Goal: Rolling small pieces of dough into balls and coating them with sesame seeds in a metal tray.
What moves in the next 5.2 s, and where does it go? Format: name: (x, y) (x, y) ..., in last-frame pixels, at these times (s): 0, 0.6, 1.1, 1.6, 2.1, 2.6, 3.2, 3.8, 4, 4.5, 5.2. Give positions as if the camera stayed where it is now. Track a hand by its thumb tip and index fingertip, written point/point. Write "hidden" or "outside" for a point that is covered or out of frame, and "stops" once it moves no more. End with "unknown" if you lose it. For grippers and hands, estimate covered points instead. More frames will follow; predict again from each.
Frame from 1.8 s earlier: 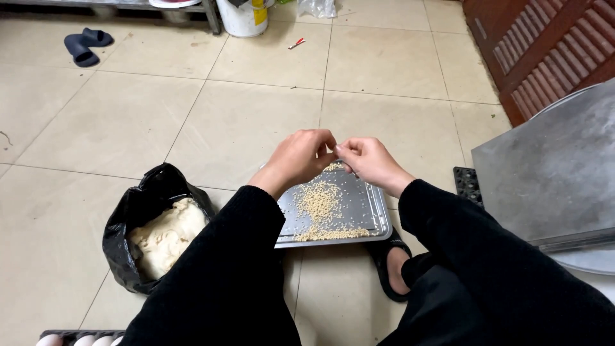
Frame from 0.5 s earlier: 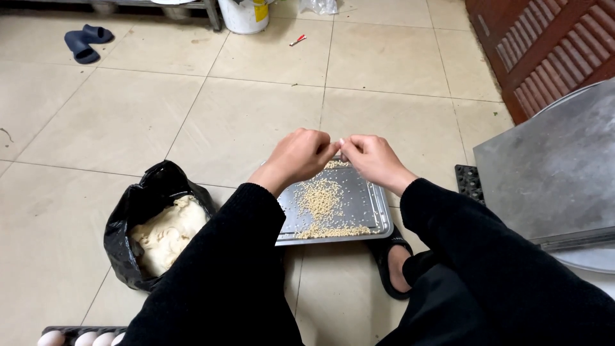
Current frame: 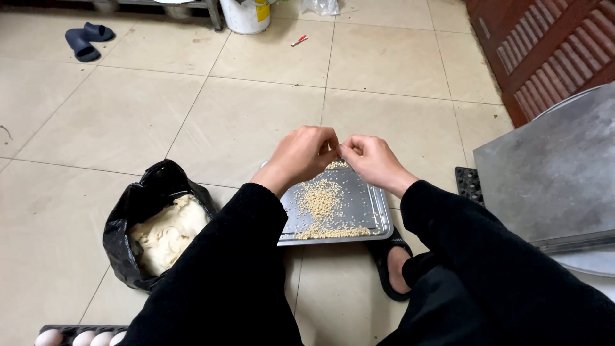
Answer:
small piece of dough: hidden hidden hidden hidden hidden hidden hidden (364, 147) (363, 149) (339, 143) hidden
left hand: (333, 155)/(332, 151) (337, 150)/(330, 153) (331, 150)/(327, 155) (334, 156)/(332, 151) (336, 150)/(334, 147) (336, 142)/(327, 152) (337, 149)/(322, 158) (334, 152)/(326, 157) (333, 157)/(335, 146) (339, 152)/(340, 143) (335, 150)/(326, 156)
right hand: (341, 151)/(342, 160) (341, 149)/(339, 160) (345, 149)/(348, 155) (344, 143)/(351, 159) (342, 144)/(344, 154) (350, 133)/(353, 155) (347, 143)/(346, 156) (344, 146)/(344, 146) (343, 150)/(347, 151) (340, 136)/(345, 164) (352, 138)/(352, 139)

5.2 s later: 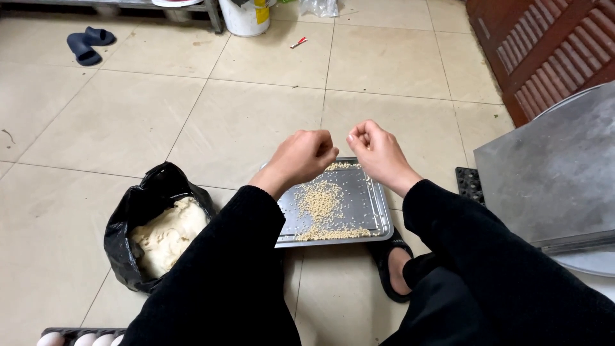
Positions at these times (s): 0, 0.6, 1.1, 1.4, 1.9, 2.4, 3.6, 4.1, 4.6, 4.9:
right hand: (350, 140)/(351, 140) (352, 139)/(355, 158) (344, 148)/(344, 157) (343, 149)/(342, 159) (352, 138)/(353, 150) (351, 134)/(356, 158) (343, 149)/(351, 166) (341, 156)/(339, 161) (340, 158)/(341, 162) (340, 151)/(343, 160)

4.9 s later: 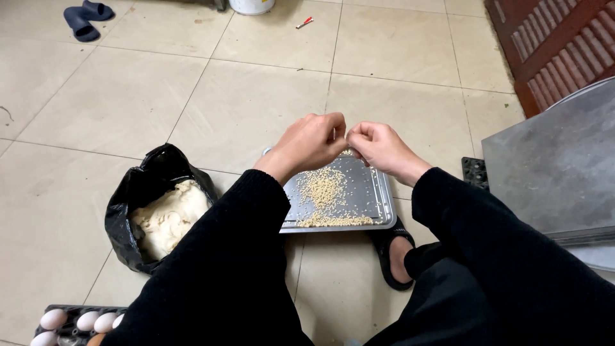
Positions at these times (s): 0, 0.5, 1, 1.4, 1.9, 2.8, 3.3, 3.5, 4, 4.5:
left hand: (345, 140)/(338, 141) (342, 136)/(333, 142) (341, 141)/(329, 144) (343, 138)/(327, 149) (340, 148)/(341, 138) (342, 140)/(333, 144) (336, 141)/(336, 137) (337, 141)/(335, 141) (336, 149)/(337, 145) (335, 146)/(337, 147)
right hand: (347, 137)/(349, 146) (353, 136)/(354, 141) (358, 125)/(360, 146) (356, 128)/(358, 150) (347, 141)/(348, 148) (353, 133)/(357, 144) (352, 141)/(355, 139) (362, 144)/(356, 133) (350, 142)/(349, 146) (363, 146)/(351, 141)

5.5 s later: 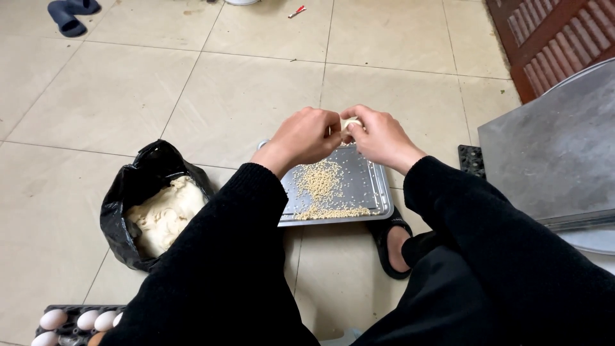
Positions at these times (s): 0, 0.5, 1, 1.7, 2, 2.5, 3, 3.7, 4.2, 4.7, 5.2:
small piece of dough: (352, 124) (360, 122) (364, 121) (360, 121) (360, 127) (363, 128) (358, 130) (363, 125) (366, 122) (354, 122) (363, 120)
left hand: (339, 136)/(332, 141) (341, 139)/(333, 142) (338, 140)/(331, 144) (333, 134)/(337, 132) (336, 136)/(345, 127) (335, 133)/(343, 125) (335, 128)/(333, 133) (333, 117)/(324, 129) (336, 125)/(325, 136) (332, 125)/(333, 116) (329, 120)/(325, 124)
right hand: (353, 127)/(343, 119) (361, 122)/(351, 118) (370, 119)/(361, 117) (356, 125)/(348, 123) (342, 126)/(344, 135) (346, 131)/(346, 136) (343, 143)/(341, 136) (353, 121)/(354, 136) (350, 120)/(350, 131) (338, 120)/(339, 130) (336, 116)/(339, 131)

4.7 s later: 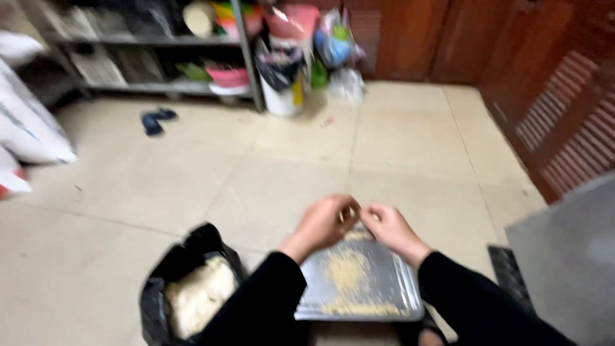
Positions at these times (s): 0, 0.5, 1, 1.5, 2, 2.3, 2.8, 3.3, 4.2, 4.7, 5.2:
small piece of dough: (375, 217) (383, 217) (391, 216) (391, 217) (389, 221) (388, 223) (386, 227) (364, 228) hidden hidden hidden
left hand: (355, 220)/(356, 212) (352, 216)/(349, 218) (352, 224)/(347, 222) (360, 222)/(358, 217) (363, 226)/(361, 226) (356, 220)/(345, 226) (361, 235)/(357, 226) (359, 228)/(355, 226) (351, 228)/(349, 228) (351, 223)/(351, 227) (343, 217)/(341, 222)
right hand: (360, 215)/(361, 223) (358, 212)/(361, 225) (374, 217)/(376, 218) (375, 214)/(377, 225) (370, 223)/(373, 233) (386, 210)/(387, 225) (368, 225)/(368, 231) (365, 217)/(360, 227) (362, 272)/(349, 262) unknown

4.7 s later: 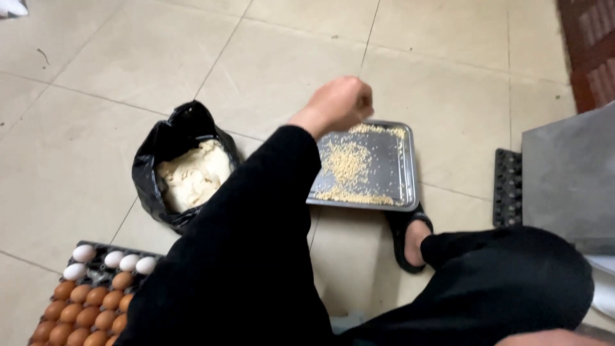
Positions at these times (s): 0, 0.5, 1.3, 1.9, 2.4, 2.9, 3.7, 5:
left hand: (370, 110)/(370, 115) (362, 102)/(358, 109) (366, 108)/(363, 112) (367, 115)/(365, 120) (367, 117)/(364, 122) (370, 110)/(371, 113) (406, 126)/(402, 125) (389, 113)/(381, 121)

